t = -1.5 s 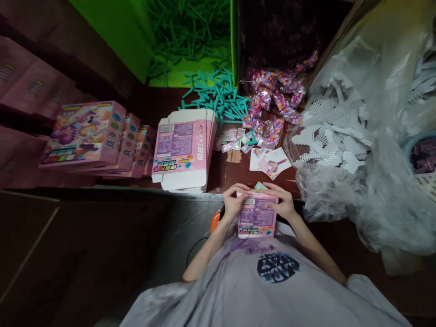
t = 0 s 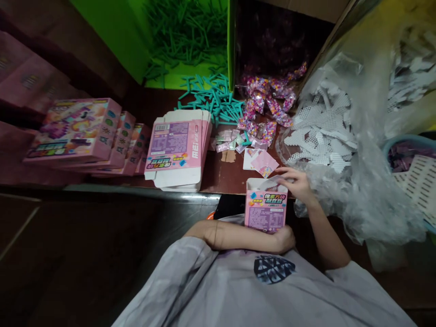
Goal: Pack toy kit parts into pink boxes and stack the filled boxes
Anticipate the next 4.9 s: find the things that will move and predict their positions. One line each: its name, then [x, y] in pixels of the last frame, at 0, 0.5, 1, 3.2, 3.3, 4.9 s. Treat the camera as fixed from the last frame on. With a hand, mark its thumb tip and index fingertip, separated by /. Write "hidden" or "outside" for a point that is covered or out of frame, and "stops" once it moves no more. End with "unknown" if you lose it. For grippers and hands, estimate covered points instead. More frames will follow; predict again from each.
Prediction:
bag of colorful beads: hidden hidden hidden [254, 128] [255, 129] [266, 157]
white plastic grid board: hidden hidden hidden [262, 120] [264, 116] [314, 165]
small green sachet: hidden [253, 184] [241, 180] [256, 162] stops
pink and white paper card: [270, 183] [275, 181] [268, 173] hidden hidden hidden
right hand: [280, 178]/[280, 179] [284, 177]/[283, 178] [277, 172]/[276, 171] [264, 127]/[265, 129] [263, 126]/[266, 127] [290, 162]/[285, 164]

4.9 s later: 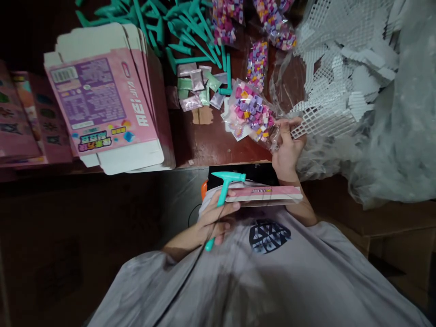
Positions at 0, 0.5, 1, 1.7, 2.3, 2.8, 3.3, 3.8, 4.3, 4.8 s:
pink toy kit box: hidden [252, 175] [252, 175] [252, 175] [252, 175] [252, 175] [252, 175] [252, 175] [252, 184] [249, 183]
teal toy hammer: hidden [207, 139] [221, 138] [237, 137] [231, 148] hidden hidden hidden hidden hidden
bag of colorful beads: [252, 112] [300, 90] [298, 98] [296, 104] [266, 132] [214, 127] [236, 125] [243, 138] [246, 151] [249, 161]
white plastic grid board: [326, 118] [375, 113] [373, 117] [373, 125] [361, 114] [253, 107] [278, 146] hidden hidden hidden
right hand: [288, 118]/[281, 120] [336, 105]/[332, 107] [328, 114]/[321, 115] [327, 118]/[327, 123] [304, 126]/[311, 124] [268, 129]/[263, 124] [273, 146]/[276, 138] [260, 145]/[258, 134] [264, 153]/[268, 162] [270, 154]/[263, 142]

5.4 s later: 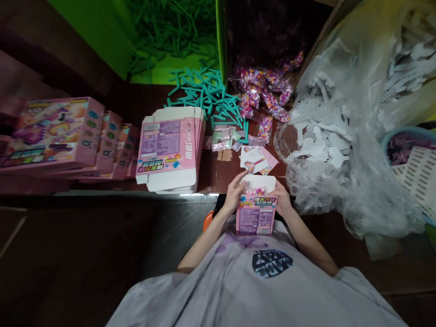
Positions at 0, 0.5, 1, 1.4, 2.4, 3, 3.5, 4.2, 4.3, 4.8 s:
pink toy kit box: [256, 211] [254, 211] [251, 221] [252, 207] [25, 134] stops
pink toy kit box: [167, 149] [167, 149] [167, 149] [167, 149] [167, 149] [167, 153] [156, 140] [248, 185] [256, 194] [251, 201]
left hand: [246, 184]/[247, 171] [252, 190]/[252, 186] [251, 212]/[255, 205] [243, 200]/[246, 190] [34, 183]/[23, 173] [147, 168]/[131, 159] [135, 178]/[151, 169] [240, 187]/[220, 156] [246, 198]/[233, 163] [237, 175]/[237, 172]
right hand: [267, 190]/[264, 179] [267, 191]/[266, 187] [271, 208]/[266, 201] [268, 197]/[264, 193] [243, 190]/[239, 181] [182, 178]/[190, 168] [192, 177]/[205, 167] [261, 194]/[260, 177] [262, 185]/[268, 165] [265, 175]/[264, 170]

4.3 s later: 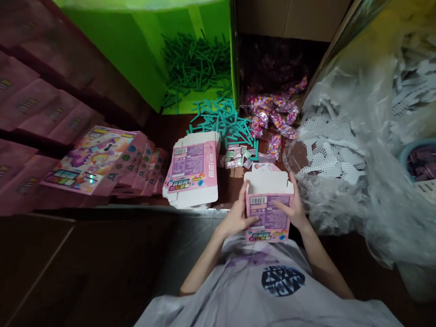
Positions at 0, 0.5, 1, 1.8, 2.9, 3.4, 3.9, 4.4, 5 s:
pink toy kit box: [268, 211] [263, 218] [265, 219] [266, 221] hidden [277, 222] stops
teal toy hammer: [256, 150] [256, 150] [256, 150] [256, 150] [256, 150] [256, 150] [256, 150] [256, 150] [258, 159]
bag of colorful beads: [275, 146] [275, 146] [275, 146] [275, 146] [275, 146] [275, 146] [275, 146] [277, 139] [303, 135]
white plastic grid board: hidden hidden hidden hidden hidden [314, 160] [299, 144] [280, 131] [318, 131]
pink and white paper card: hidden [263, 176] [263, 176] [263, 176] [272, 183] hidden hidden hidden hidden
left hand: [258, 214]/[245, 180] [250, 191]/[249, 187] [255, 193]/[253, 194] [250, 198]/[252, 202] unknown
right hand: [274, 202]/[279, 181] [277, 191]/[276, 186] [273, 192]/[274, 195] [275, 192]/[271, 196] [280, 179]/[281, 178] [315, 167]/[309, 159] [301, 149]/[300, 143] [274, 142]/[283, 132] [292, 137]/[309, 127]

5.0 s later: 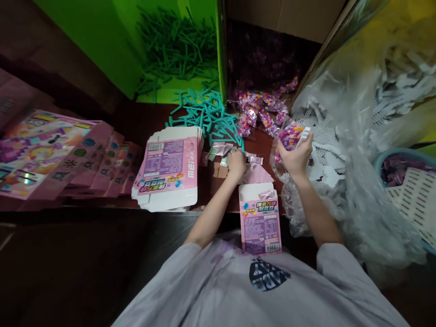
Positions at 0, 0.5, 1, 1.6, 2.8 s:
teal toy hammer: [245, 160] [246, 170] hidden hidden hidden
bag of colorful beads: [290, 139] [299, 153] [255, 175] [241, 181] [261, 203]
white plastic grid board: [305, 136] [319, 156] [271, 173] [278, 191] hidden
right hand: [279, 140]/[296, 131] [289, 154]/[309, 153] [250, 179]/[263, 173] [290, 184]/[294, 176] [275, 200]/[270, 208]

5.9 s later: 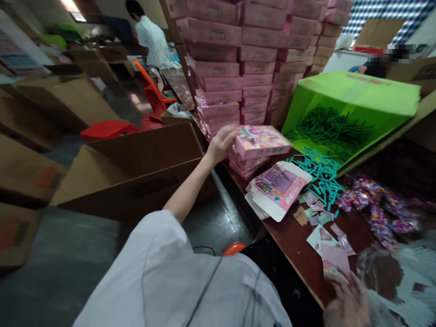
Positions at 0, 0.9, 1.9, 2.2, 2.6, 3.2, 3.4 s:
pink toy kit box: [262, 141] [250, 138] stops
pink toy kit box: [279, 187] [285, 184] [299, 267] [294, 279] [294, 291] [293, 315] [294, 309]
left hand: [238, 144]/[240, 139] [275, 179]/[271, 173] [310, 240]/[313, 245] [313, 262]/[318, 255] unknown
right hand: [347, 286]/[345, 262] [301, 205]/[297, 205] unknown

